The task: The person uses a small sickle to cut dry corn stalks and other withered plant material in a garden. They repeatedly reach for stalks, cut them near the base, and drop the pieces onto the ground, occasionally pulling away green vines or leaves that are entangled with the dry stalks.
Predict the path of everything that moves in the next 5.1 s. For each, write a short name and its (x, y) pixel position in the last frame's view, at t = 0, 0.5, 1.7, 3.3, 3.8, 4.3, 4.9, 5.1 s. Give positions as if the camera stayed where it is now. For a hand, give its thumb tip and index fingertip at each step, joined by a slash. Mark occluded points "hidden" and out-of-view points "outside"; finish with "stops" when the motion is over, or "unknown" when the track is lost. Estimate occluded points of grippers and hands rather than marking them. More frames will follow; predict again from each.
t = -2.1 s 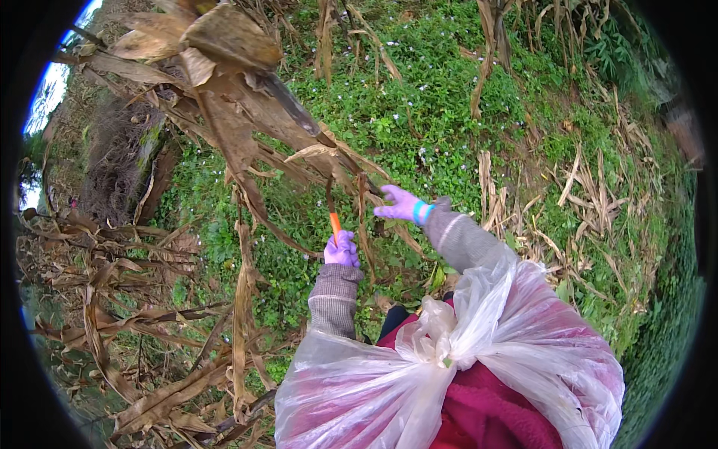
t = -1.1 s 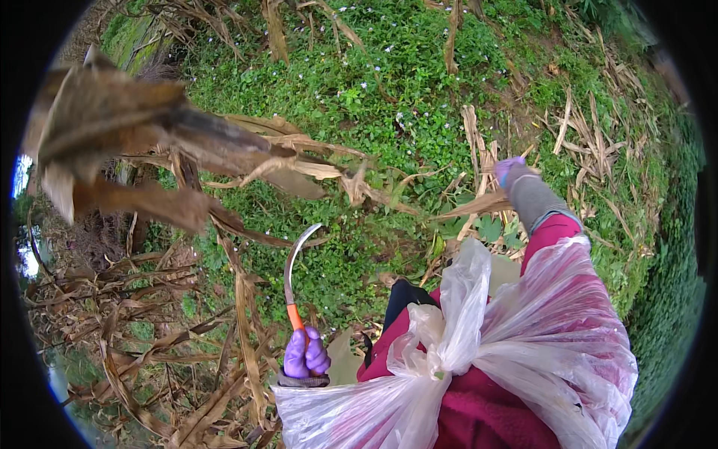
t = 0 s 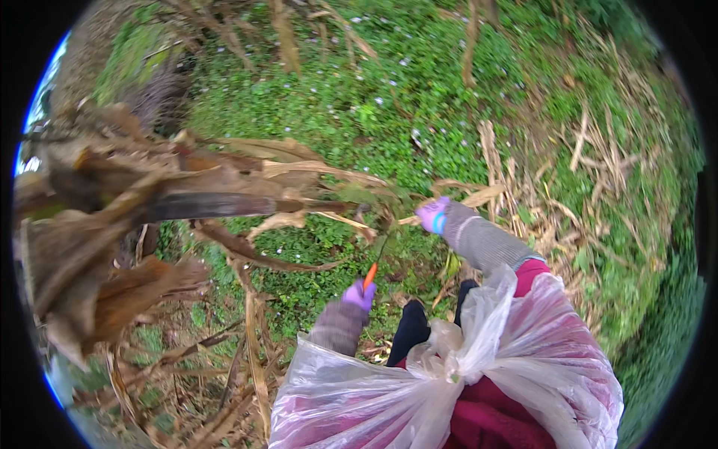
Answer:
orange-handled sickle: (377, 259) (334, 289) (200, 218) (355, 260) (293, 198) (419, 255) (349, 148) (329, 133)
tall dry corn stalk with husk: (168, 202) (168, 202) (168, 202) (168, 202) outside outside (457, 208) (489, 214)
long pale dry corn leaf: (462, 200) (545, 84) (480, 115) stops
broad dry corn leaf: hidden (189, 79) (255, 103) (474, 254) hidden hidden hidden hidden
left hand: (375, 286)/(369, 286) (347, 320)/(348, 321) (247, 297)/(256, 275) (366, 281)/(360, 277) (348, 242)/(347, 234) (420, 261)/(412, 255) (391, 186)/(391, 194) (379, 177)/(378, 187)
right hand: (422, 222)/(422, 219) (500, 72)/(498, 71) (301, 80)/(269, 77) (284, 150)/(209, 159) (185, 38)/(180, 36) (402, 29)/(406, 4) (437, 223)/(441, 202) (499, 227)/(502, 194)

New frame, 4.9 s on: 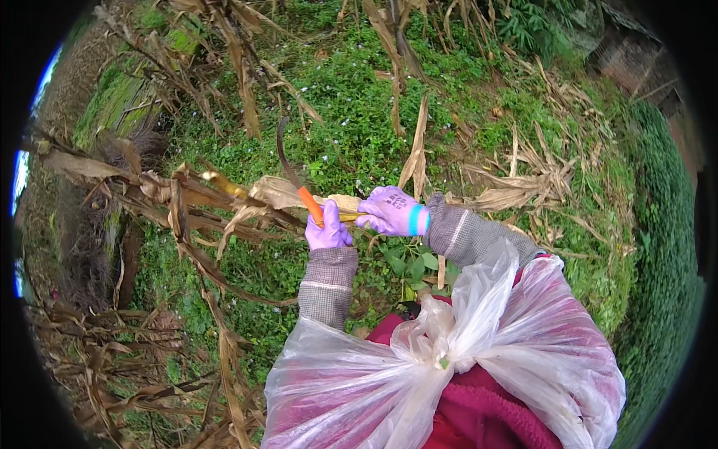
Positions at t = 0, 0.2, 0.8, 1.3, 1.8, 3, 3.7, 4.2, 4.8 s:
orange-handled sickle: (294, 177) (280, 165) (417, 219) (334, 264) (385, 182) (412, 228) (317, 300) (376, 189) (294, 166)
tall dry corn stalk with husk: (376, 213) (405, 210) (468, 209) (534, 237) (512, 238) (453, 229) (550, 212) (486, 241) (467, 243)
left hand: (323, 200)/(325, 209) (313, 191)/(314, 201) (397, 246)/(389, 242) (335, 271)/(330, 267) (405, 223)/(404, 225) (385, 257)/(376, 251) (322, 302)/(316, 298) (404, 225)/(404, 226) (329, 197)/(332, 208)
right hand: (362, 226)/(364, 212) (411, 221)/(411, 199) (443, 210)/(446, 216) (491, 234)/(491, 247) (421, 242)/(425, 235) (435, 237)/(440, 237) (526, 215)/(516, 214) (425, 242)/(422, 231) (453, 251)/(455, 250)

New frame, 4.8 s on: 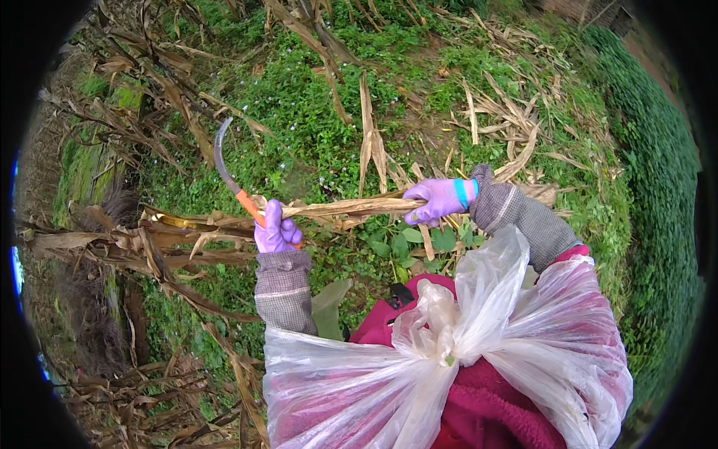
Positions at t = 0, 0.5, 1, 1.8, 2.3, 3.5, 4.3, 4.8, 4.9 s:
orange-handled sickle: (231, 183) (385, 202) (334, 274) (360, 255) (307, 287) (331, 350) (340, 315) (338, 282) (338, 272)
tall dry corn stalk with husk: (404, 205) (392, 198) (480, 135) (400, 32) hidden hidden hidden hidden hidden
lower length of corn stalk: (219, 229) (219, 229) (219, 229) (219, 229) (236, 240) (286, 247) (286, 248) (343, 216) (347, 213)
left hand: (270, 201)/(277, 210) (374, 236)/(366, 235) (337, 292)/(330, 294) (368, 265)/(364, 274) (324, 301)/(331, 301) (343, 363)/(352, 368) (353, 326)/(357, 328) (345, 289)/(353, 293) (344, 281)/(349, 285)
right hand: (408, 218)/(412, 216) (395, 212)/(408, 216) (463, 83)/(462, 94) (378, 32)/(383, 43) (241, 253)/(226, 249) (401, 195)/(417, 186) (284, 251)/(283, 242) (340, 208)/(344, 206) (343, 203)/(351, 198)

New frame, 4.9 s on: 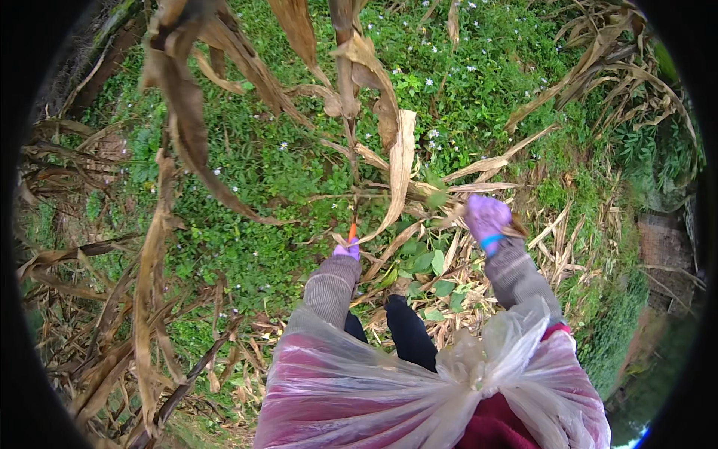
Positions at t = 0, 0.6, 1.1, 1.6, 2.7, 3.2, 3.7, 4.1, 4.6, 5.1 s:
orange-handled sickle: (355, 222) (381, 219) (375, 213) (334, 233) (327, 301) (285, 249) (280, 158) (373, 162) (419, 187) (391, 291)
lower length of corn stalk: (451, 210) (435, 256) (432, 252) (423, 268) (446, 311) (485, 272) hidden hidden hidden hidden
dry corn stalk with long leaves: (174, 39) (174, 39) (174, 39) (174, 39) (174, 39) (174, 39) (174, 39) (347, 10) (385, 60) (440, 32)
left hand: (352, 238)/(350, 243) (383, 230)/(372, 231) (378, 217)/(368, 219) (340, 255)/(345, 262) (326, 319)/(312, 320) (311, 269)/(321, 270) (303, 208)/(313, 209) (381, 198)/(388, 212) (420, 228)/(413, 232) (374, 322)/(361, 318)
right hand: (464, 204)/(475, 209) (463, 293)/(465, 296) (466, 292)/(468, 300) (483, 334)/(490, 335) (533, 328)/(541, 321) (561, 328)/(569, 321) (509, 339)/(508, 343) (531, 211)/(553, 172) (500, 115)/(525, 65) (504, 162)/(500, 168)

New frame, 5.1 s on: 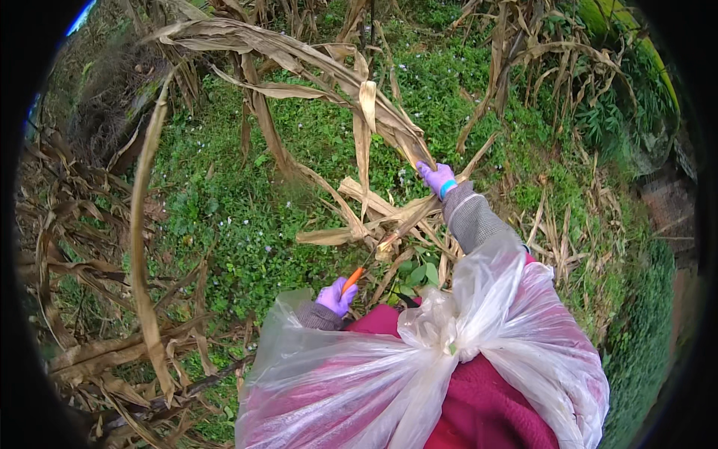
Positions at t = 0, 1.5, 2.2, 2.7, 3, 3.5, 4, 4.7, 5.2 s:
orange-handled sickle: (365, 265) (360, 211) (324, 190) (400, 144) (413, 141) (442, 224) (366, 246) (437, 134) (455, 215)
dry corn stalk with long leaves: (365, 101) (541, 170) (569, 192) (488, 237) (469, 238) (485, 241) (602, 276) (496, 235) (524, 243)
left hand: (357, 288)/(350, 291) (360, 240)/(348, 244) (329, 236)/(326, 248) (426, 183)/(420, 193) (437, 188)/(429, 199) (418, 243)/(409, 234) (355, 253)/(347, 248) (462, 189)/(456, 184) (448, 229)/(438, 220)
right hand: (416, 164)/(423, 171) (528, 161)/(515, 168) (560, 181)/(542, 168) (463, 229)/(437, 229) (442, 254)/(456, 225) (454, 244)/(456, 232) (570, 265)/(567, 265) (474, 242)/(471, 232) (490, 239)/(495, 230)

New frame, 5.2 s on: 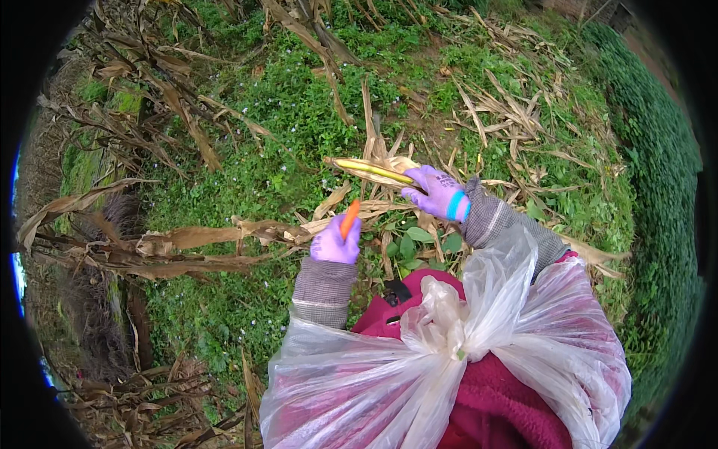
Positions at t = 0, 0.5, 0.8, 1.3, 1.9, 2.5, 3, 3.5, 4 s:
orange-handled sickle: (357, 202) (394, 208) (375, 253) (358, 176) (278, 210) (395, 254) (384, 232) (402, 209) (331, 256)
dry corn stalk with long leaves: (421, 185) (424, 213) (497, 224) (493, 214) (416, 185) (415, 244) (409, 216) (396, 211) (484, 181)
left hand: (358, 222)/(348, 218) (359, 232)/(355, 226) (352, 256)/(349, 250) (386, 208)/(385, 208) (300, 220)/(299, 214) (366, 264)/(365, 261) (362, 253)/(359, 251) (378, 244)/(373, 242) (336, 271)/(329, 272)
right hand: (405, 194)/(407, 178) (407, 215)/(414, 214) (464, 210)/(466, 217) (405, 221)/(414, 213) (418, 197)/(426, 191) (420, 255)/(430, 259) (428, 231)/(420, 236) (404, 227)/(406, 234) (442, 133)/(448, 144)

